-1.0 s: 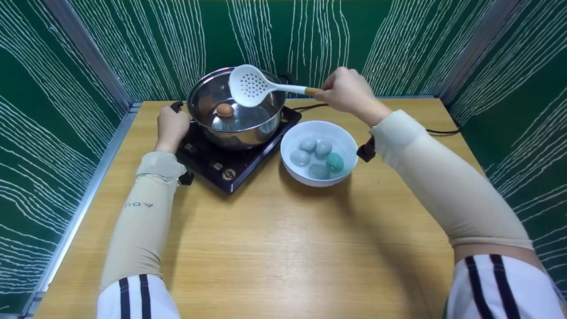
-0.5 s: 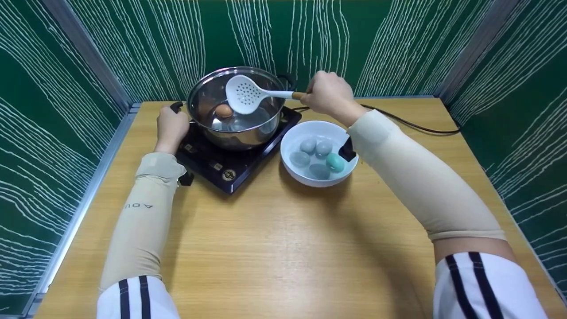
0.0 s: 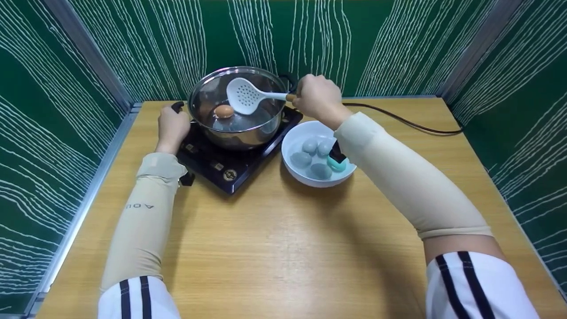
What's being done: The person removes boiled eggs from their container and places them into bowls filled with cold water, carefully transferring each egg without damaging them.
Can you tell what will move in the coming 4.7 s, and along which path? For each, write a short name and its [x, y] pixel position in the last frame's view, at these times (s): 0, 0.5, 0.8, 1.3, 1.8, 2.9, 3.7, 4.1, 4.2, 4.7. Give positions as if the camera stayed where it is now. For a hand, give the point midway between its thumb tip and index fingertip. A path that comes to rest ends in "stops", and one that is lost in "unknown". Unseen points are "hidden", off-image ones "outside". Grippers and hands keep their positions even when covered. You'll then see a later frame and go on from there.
white slotted spoon with wooden handle: [262, 95] [250, 107] [242, 116] [241, 119] [248, 108] [288, 93] [317, 97] [328, 107] [332, 112] [341, 131]
brown egg: [224, 112] [213, 121] [213, 126] [212, 123] [219, 109] [262, 90] [291, 93] [302, 105] [303, 110] [312, 131]
right hand: [307, 100] [296, 108] [289, 113] [298, 112] [309, 106] [355, 96] [389, 101] [405, 112] [408, 117] [415, 134]

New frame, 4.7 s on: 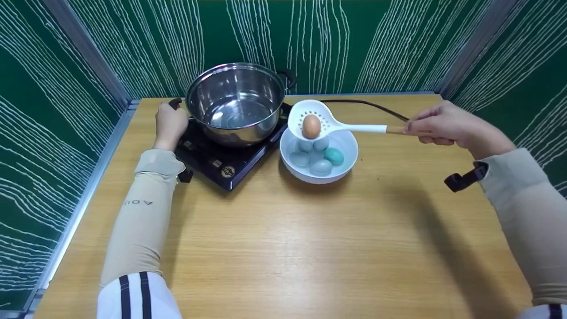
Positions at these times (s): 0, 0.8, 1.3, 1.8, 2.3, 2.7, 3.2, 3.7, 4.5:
white slotted spoon with wooden handle: [339, 127] [343, 147] [344, 148] [350, 128] [358, 106] [364, 94] [367, 103] [367, 120] [367, 129]
brown egg: [311, 127] [309, 155] [307, 167] [316, 170] stops
right hand: [413, 129] [415, 144] [416, 143] [422, 134] [426, 124] [426, 122] [417, 134] [408, 147] [404, 156]

